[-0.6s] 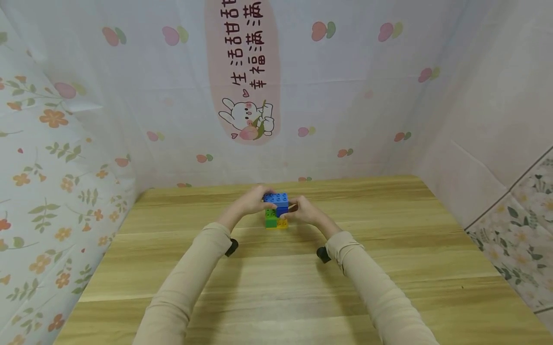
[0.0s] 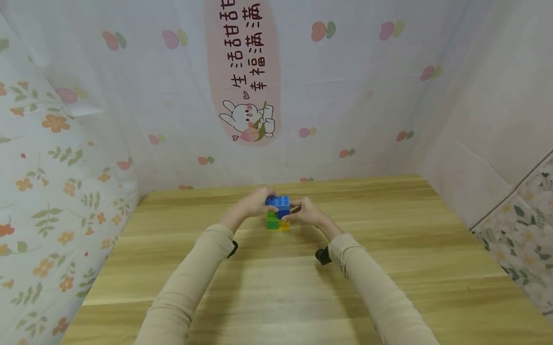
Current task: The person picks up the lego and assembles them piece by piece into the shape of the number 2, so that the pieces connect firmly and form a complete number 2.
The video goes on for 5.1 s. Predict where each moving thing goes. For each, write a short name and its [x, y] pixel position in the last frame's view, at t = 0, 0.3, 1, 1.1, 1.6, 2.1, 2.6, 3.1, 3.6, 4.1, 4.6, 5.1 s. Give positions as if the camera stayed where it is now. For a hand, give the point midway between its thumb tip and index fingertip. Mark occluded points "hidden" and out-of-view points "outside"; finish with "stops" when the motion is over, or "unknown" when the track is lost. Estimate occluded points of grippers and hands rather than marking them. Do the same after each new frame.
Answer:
light blue flat lego brick: [278, 201] [277, 202] [277, 202] [277, 203] [276, 202] [276, 205] [281, 213] stops
yellow, green and blue lego stack: [278, 219] [278, 220] [278, 220] [278, 220] [277, 220] [277, 223] [282, 232] stops
left hand: [281, 205] [280, 206] [278, 205] [276, 207] [273, 217] [273, 221] [278, 230] [279, 233] stops
right hand: [284, 214] [283, 215] [284, 214] [284, 214] [283, 214] [284, 216] [289, 225] stops

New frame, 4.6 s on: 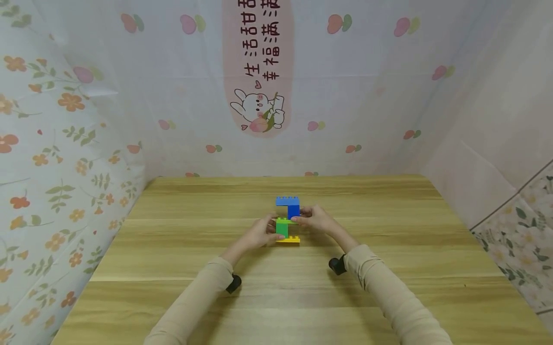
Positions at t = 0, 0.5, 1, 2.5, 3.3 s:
left hand: [285, 226] [285, 226] [285, 228] [288, 232] [281, 211]
right hand: [296, 217] [298, 218] [297, 218] [296, 221] [315, 201]

